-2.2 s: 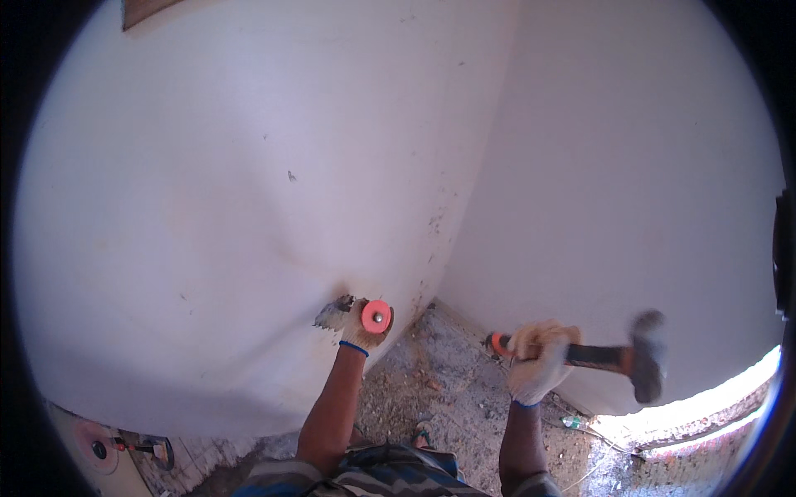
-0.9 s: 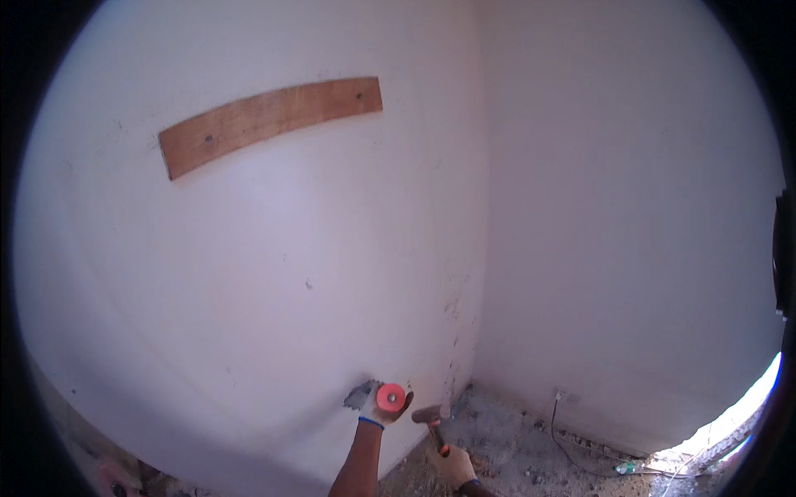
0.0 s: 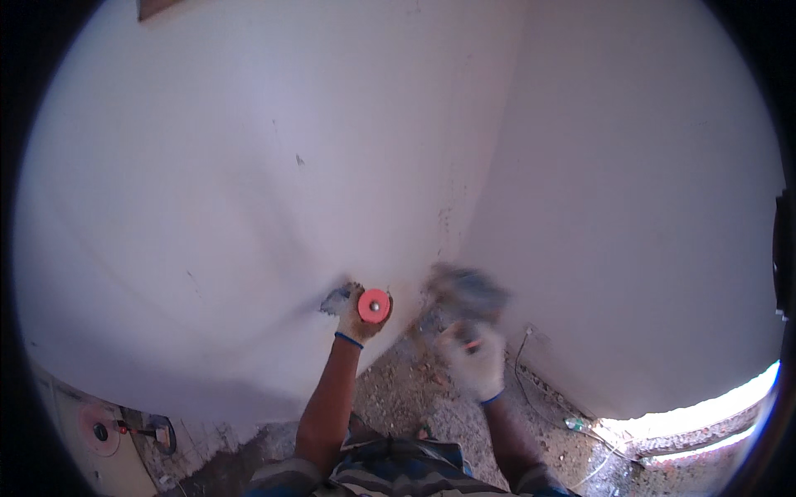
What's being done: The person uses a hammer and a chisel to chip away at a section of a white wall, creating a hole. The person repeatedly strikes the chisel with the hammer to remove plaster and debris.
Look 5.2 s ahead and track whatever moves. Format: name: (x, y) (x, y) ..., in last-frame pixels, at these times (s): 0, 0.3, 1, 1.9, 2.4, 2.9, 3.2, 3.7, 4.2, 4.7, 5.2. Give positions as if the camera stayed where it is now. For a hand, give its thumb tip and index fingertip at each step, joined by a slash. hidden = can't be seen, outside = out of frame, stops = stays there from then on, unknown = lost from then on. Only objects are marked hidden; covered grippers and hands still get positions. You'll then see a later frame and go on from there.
chisel with orange hand guard: (373, 304) (374, 304) (371, 305) (367, 315) (368, 363) (373, 332) (375, 327) (378, 319) (381, 318) (377, 327) (366, 329)
hammer with black and orange handle: (468, 326) (564, 373) (616, 343) (492, 415) (506, 409) (500, 379) (524, 378) (432, 363) (477, 389) (460, 381) (496, 393)
left hand: (357, 287)/(366, 292) (360, 285)/(367, 290) (357, 286)/(366, 289) (376, 310)/(370, 301) (376, 356)/(378, 361) (367, 310)/(367, 314) (368, 303)/(368, 309) (373, 298)/(371, 303) (374, 297)/(373, 304) (375, 307)/(372, 314) (354, 311)/(359, 315)
right hand: (443, 339)/(449, 332) (517, 344)/(502, 344) (575, 309)/(561, 324) (480, 430)/(486, 438) (496, 423)/(500, 432) (491, 397)/(495, 397) (495, 386)/(493, 389) (416, 365)/(421, 366) (434, 368)/(432, 370) (446, 389)/(453, 383) (454, 386)/(453, 391)

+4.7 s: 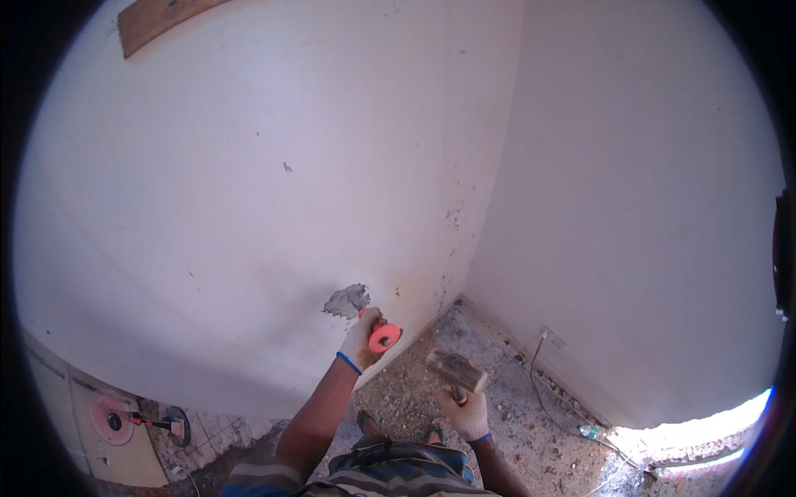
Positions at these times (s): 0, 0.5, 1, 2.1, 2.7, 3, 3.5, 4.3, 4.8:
chisel with orange hand guard: (378, 329) (369, 331) (372, 321) (367, 322) (360, 337) (369, 325) (370, 340) (367, 327) (367, 330)
hammer with black and orange handle: (456, 386) (485, 402) (412, 363) (575, 391) (462, 399) (466, 396) (451, 399) (451, 396) (527, 399)
left hand: (376, 310)/(373, 317) (358, 313)/(362, 318) (363, 300)/(370, 301) (358, 304)/(366, 305) (350, 316)/(359, 315) (371, 317)/(374, 325) (364, 327)/(370, 330) (359, 308)/(367, 315) (358, 312)/(365, 316)
right hand: (441, 394)/(450, 388) (442, 392)/(442, 397) (407, 375)/(413, 371) (528, 363)/(510, 359) (448, 412)/(456, 421) (452, 411)/(459, 417) (442, 413)/(449, 398) (409, 376)/(410, 378) (463, 380)/(457, 380)

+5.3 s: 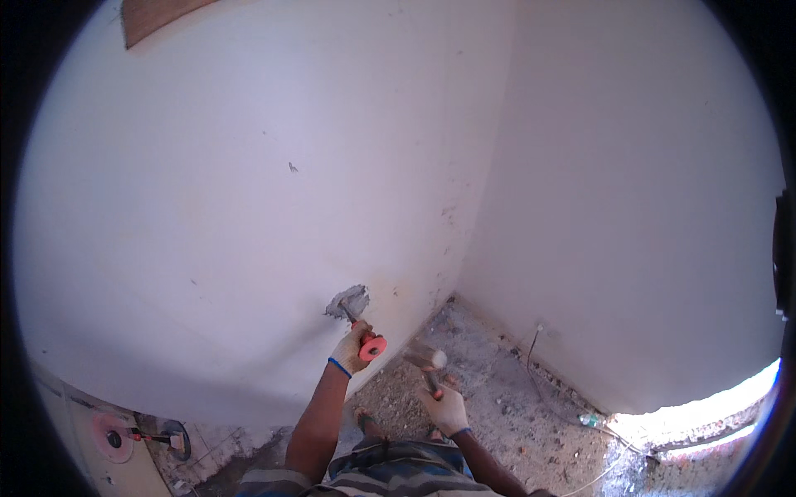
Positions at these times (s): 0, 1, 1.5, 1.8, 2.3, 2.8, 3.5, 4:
chisel with orange hand guard: (366, 337) (381, 321) (380, 322) (381, 318) (379, 341) (365, 332) (375, 341) (376, 332)
hammer with black and orange handle: (430, 378) (498, 405) (460, 359) (489, 375) (449, 411) (545, 392) (458, 387) (495, 411)
left hand: (366, 323)/(368, 328) (380, 310)/(382, 313) (382, 312)/(383, 311) (377, 304)/(382, 310) (371, 325)/(379, 332) (354, 314)/(359, 319) (371, 324)/(377, 330) (367, 311)/(372, 317)
right hand: (422, 392)/(432, 398) (462, 386)/(461, 385) (443, 370)/(446, 370) (444, 354)/(444, 358) (440, 421)/(451, 426) (500, 372)/(496, 379) (444, 398)/(450, 400) (457, 392)/(459, 395)

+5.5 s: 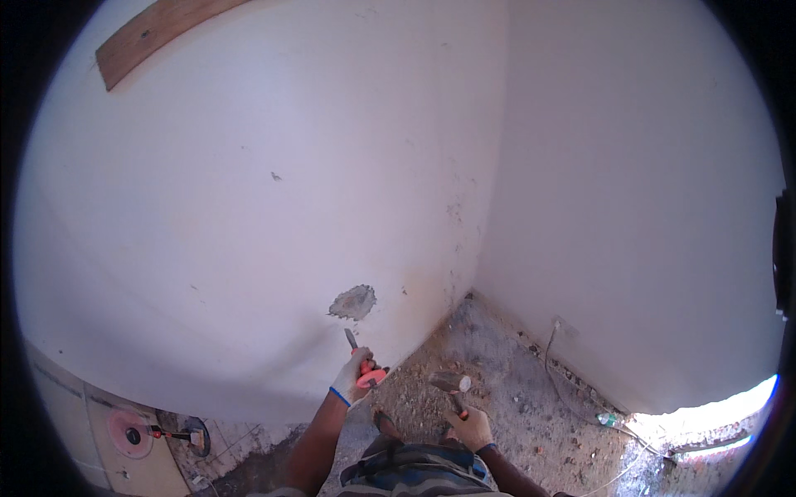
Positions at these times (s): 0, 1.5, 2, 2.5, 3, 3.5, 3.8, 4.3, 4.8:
chisel with orange hand guard: (363, 363) (322, 453) (318, 483) (321, 475) (321, 480) (351, 485) (394, 481) (421, 483) (398, 489)
hammer with black and orange handle: (456, 401) (476, 485) hidden hidden hidden (497, 485) (520, 459) (507, 463) (486, 462)
left hand: (366, 352)/(364, 362) (331, 455)/(328, 458) (328, 486)/(323, 487) (330, 479)/(327, 478) (332, 483)/(328, 486) (365, 488)/(358, 491) (400, 490)/(396, 485) (430, 490)/(425, 493) (406, 496)/outside
right hand: (448, 414)/(457, 421) outside outside (470, 492)/(475, 496) outside (488, 496)/(496, 496) (510, 469)/(518, 474) (499, 473)/(510, 474) (478, 471)/(491, 474)

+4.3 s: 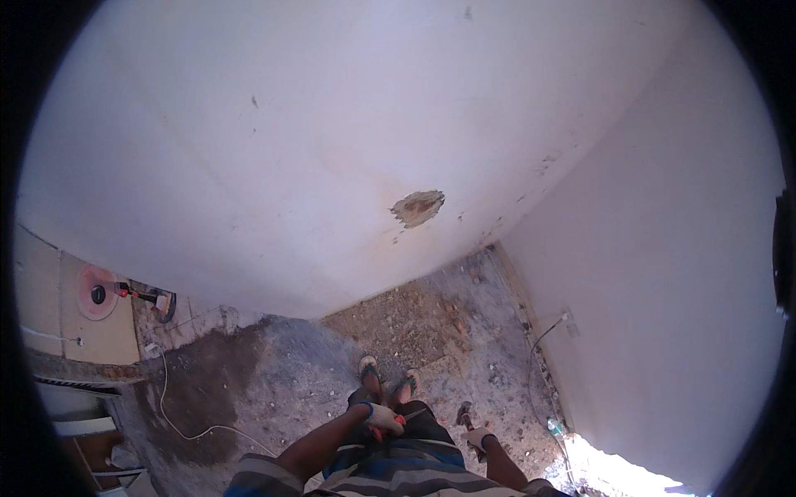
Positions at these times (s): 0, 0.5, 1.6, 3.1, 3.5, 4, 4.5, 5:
chisel with orange hand guard: (392, 422) (367, 422) (356, 428) (362, 329) (378, 322) (400, 278) (417, 262) (414, 250)
hammer with black and orange handle: (470, 429) (452, 420) (422, 403) (451, 319) (456, 324) (460, 331) (471, 330) (493, 347)
left hand: (399, 434)/(391, 434) (374, 433)/(366, 434) (365, 441)/(358, 432) (369, 335)/(363, 339) (387, 325)/(383, 326) (403, 282)/(409, 273) (421, 262)/(427, 254) (412, 246)/(417, 241)
right hand: (460, 436)/(468, 441) (442, 426)/(452, 434) (422, 422)/(432, 418) (447, 327)/(455, 325) (453, 328)/(454, 322) (456, 329)/(460, 327) (468, 334)/(472, 339) (478, 354)/(481, 354)

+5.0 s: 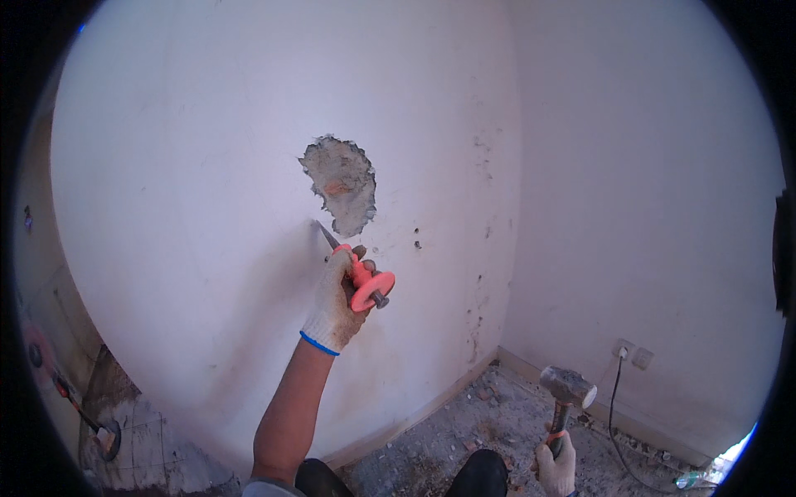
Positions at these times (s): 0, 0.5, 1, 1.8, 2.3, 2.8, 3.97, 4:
chisel with orange hand guard: (357, 267) (364, 252) (363, 240) (364, 244) (360, 247) (361, 248) (351, 259) (351, 257)
hammer with black and orange handle: (560, 419) (520, 390) (587, 397) (514, 345) (645, 440) (566, 386) (613, 427) (617, 436)
left hand: (350, 251)/(359, 255) (368, 236)/(369, 230) (376, 229)/(371, 215) (370, 233)/(370, 222) (358, 226)/(367, 219) (371, 240)/(370, 225) (348, 246)/(353, 233) (351, 245)/(353, 232)
right hand: (543, 444)/(547, 442) (495, 418)/(498, 402) (513, 377)/(499, 351) (446, 342)/(452, 328) (602, 423)/(601, 388) (498, 385)/(506, 363) (573, 412)/(549, 396) (584, 422)/(555, 403)

